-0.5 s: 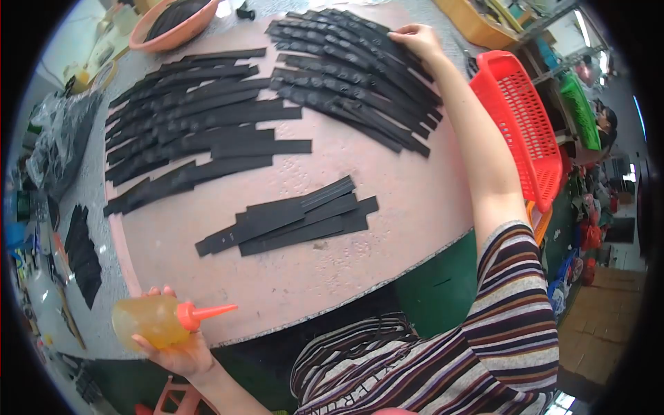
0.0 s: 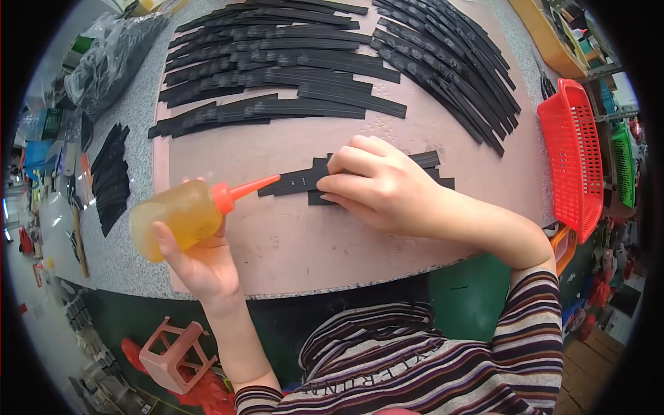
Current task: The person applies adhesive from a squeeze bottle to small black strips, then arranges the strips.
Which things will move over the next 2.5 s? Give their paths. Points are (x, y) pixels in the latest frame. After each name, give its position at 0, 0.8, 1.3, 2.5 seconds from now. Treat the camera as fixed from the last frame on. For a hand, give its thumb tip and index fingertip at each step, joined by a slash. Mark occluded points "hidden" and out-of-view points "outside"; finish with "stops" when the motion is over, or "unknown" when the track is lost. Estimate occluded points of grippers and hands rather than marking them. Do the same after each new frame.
glue squeeze bottle with orange nozzle: (185, 216) (191, 226) (238, 252) (292, 254)
black strip: (324, 178) (388, 221) (393, 217) (374, 227)
left hand: (154, 229)/(167, 192) (153, 240)/(180, 195) (237, 269)/(219, 215) (229, 262)/(292, 209)
right hand: (338, 196)/(333, 185) (359, 229)/(359, 217) (363, 252)/(355, 236) (448, 234)/(447, 228)

